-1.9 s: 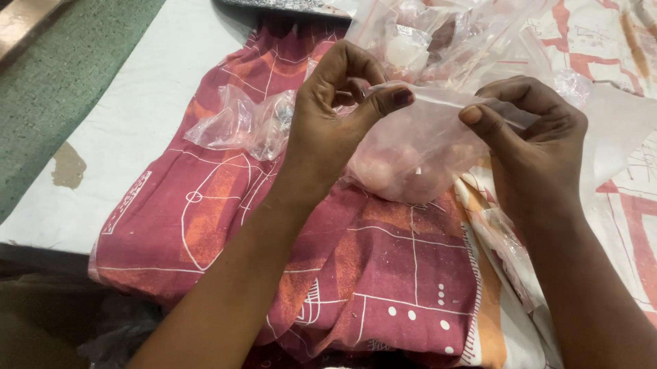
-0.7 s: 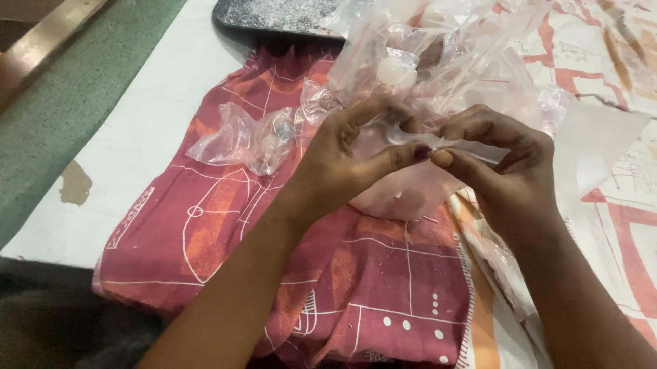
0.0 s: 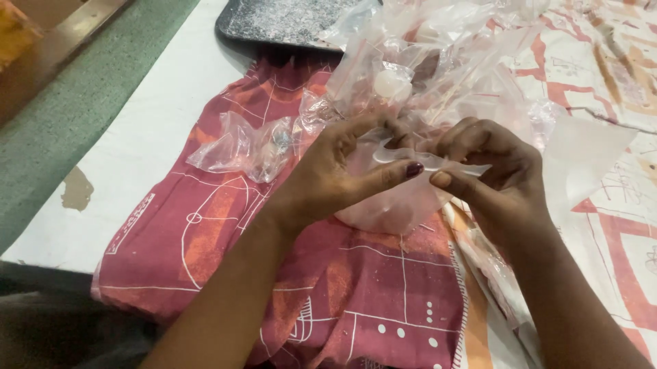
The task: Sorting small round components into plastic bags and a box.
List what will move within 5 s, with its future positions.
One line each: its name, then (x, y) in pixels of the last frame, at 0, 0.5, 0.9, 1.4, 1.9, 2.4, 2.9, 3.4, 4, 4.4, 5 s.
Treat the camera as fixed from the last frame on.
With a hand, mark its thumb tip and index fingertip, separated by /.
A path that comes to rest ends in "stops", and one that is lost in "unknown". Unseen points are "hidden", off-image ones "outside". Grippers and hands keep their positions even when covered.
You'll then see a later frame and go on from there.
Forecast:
clear zip bag of pale pink balls: (395, 190) (393, 191) (402, 194) (408, 193) (419, 171) (421, 196) (439, 238) (434, 275) (426, 291) (417, 291) (420, 294)
left hand: (411, 179)/(412, 147) (417, 178)/(411, 152) (414, 185)/(399, 159) (412, 183)/(398, 162) (393, 140)/(394, 126) (383, 172)/(393, 146) (390, 267)/(413, 255) (401, 312)/(409, 284) (395, 350)/(393, 336) (368, 328)/(384, 298) (396, 351)/(384, 316)
right hand: (433, 178)/(450, 169) (434, 178)/(445, 169) (452, 180)/(475, 187) (462, 172)/(477, 171) (478, 149)/(487, 149) (482, 183)/(475, 171) (515, 266)/(503, 246) (490, 308)/(494, 283) (484, 345)/(481, 321) (465, 346)/(461, 323) (461, 353)/(460, 328)

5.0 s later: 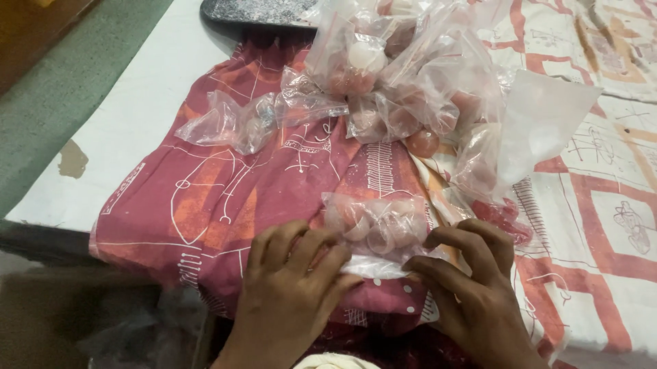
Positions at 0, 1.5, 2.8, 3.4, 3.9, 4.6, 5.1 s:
clear zip bag of pale pink balls: (378, 234) (368, 237) (132, 343) (140, 340) (106, 324) hidden hidden
left hand: (355, 282)/(343, 251) (391, 281)/(391, 223) (128, 345)/(120, 327) (120, 361)/outside (107, 342)/(119, 333) (161, 331)/(160, 332) unknown
right hand: (417, 286)/(413, 261) (416, 268)/(410, 253) (280, 258)/(268, 228) (127, 348)/(118, 336) (158, 362)/(118, 336) outside (359, 156)/(356, 112)

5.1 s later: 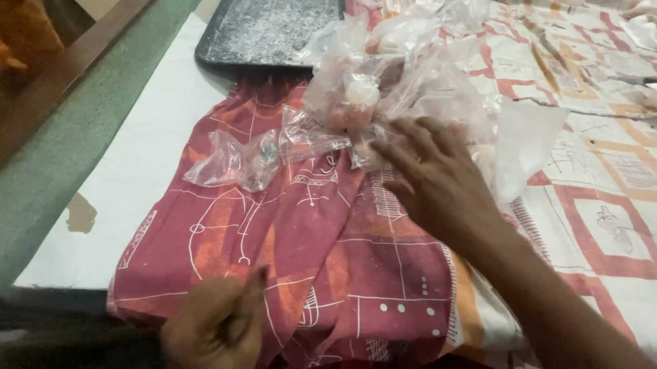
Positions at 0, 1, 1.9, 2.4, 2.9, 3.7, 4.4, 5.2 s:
clear zip bag of orange and pink balls: (443, 111) (481, 126) (422, 194) (430, 245) (460, 262) (456, 252) (472, 264) (461, 255)
right hand: (379, 184)/(374, 144) (489, 142)/(495, 97) (457, 206)/(440, 174) (486, 245)/(450, 219) (504, 240)/(499, 227) (519, 226)/(519, 213) (475, 251)/(486, 228) (494, 248)/(506, 230)

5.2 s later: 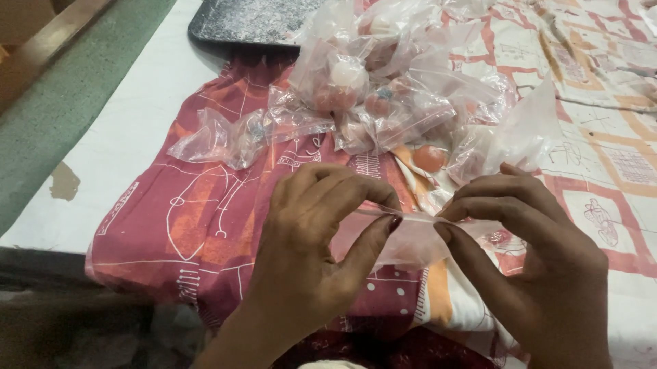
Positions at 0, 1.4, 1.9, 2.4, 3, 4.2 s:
clear zip bag of orange and pink balls: (400, 238) (399, 267) (407, 247) (409, 236) (409, 247) (405, 243)
left hand: (387, 227)/(386, 204) (379, 254)/(382, 235) (406, 248)/(402, 203) (390, 229)/(394, 206) (392, 237)/(403, 204) (391, 234)/(401, 219)
right hand: (443, 234)/(454, 216) (417, 245)/(424, 230) (445, 232)/(461, 216) (448, 206)/(456, 203) (439, 227)/(444, 210) (427, 225)/(434, 222)

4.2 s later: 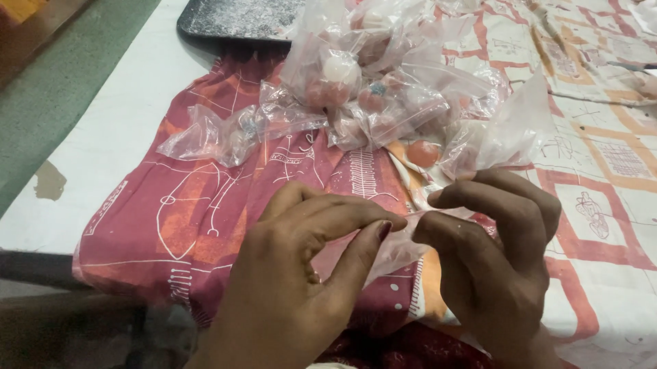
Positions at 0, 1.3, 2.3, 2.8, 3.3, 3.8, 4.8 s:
clear zip bag of orange and pink balls: (395, 246) (383, 257) (372, 250) (383, 252) (389, 279) (414, 282) (406, 254)
small orange ball: (422, 154) (422, 154) (360, 252) hidden hidden hidden hidden
left hand: (381, 237)/(391, 221) (371, 215)/(359, 192) (360, 210)/(350, 171) (368, 268)/(354, 221) (383, 270)/(380, 244) (412, 263)/(407, 243) (403, 228)/(398, 205)
right hand: (418, 226)/(425, 223) (442, 148)/(428, 132) (419, 283)/(413, 250) (445, 254)/(449, 228) (446, 265)/(458, 244) (439, 268)/(447, 247) (445, 242)/(462, 218)

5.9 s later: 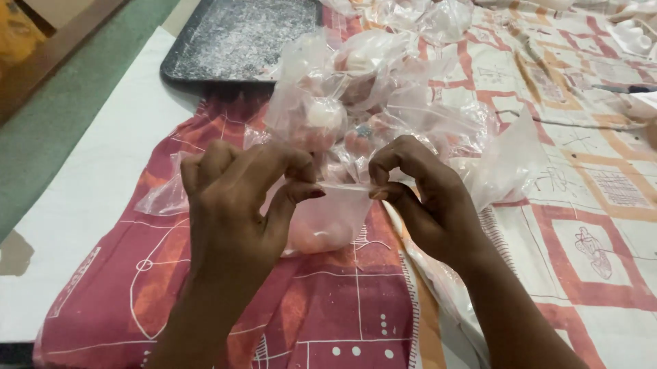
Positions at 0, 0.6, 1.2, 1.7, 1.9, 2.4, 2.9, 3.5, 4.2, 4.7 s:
clear zip bag of orange and pink balls: (326, 217) (322, 241) (322, 236) (346, 296) (330, 311) (330, 317) (328, 330) (323, 333) (333, 331) (336, 299)
left hand: (319, 184)/(307, 170) (293, 241)/(279, 235) (275, 241)/(269, 234) (273, 317)/(292, 308) outside/(298, 354) outside/(283, 359) (279, 346)/(269, 329) (280, 356)/(275, 324) (284, 347)/(284, 286) (313, 318)/(307, 269)
right hand: (377, 191)/(384, 182) (375, 221)/(383, 207) (377, 210)/(371, 192) (423, 316)/(404, 312) (418, 355)/(395, 342) (393, 368)/(378, 342) (385, 353)/(384, 324) (372, 348)/(370, 336) (368, 351)/(363, 271) (374, 285)/(372, 273)

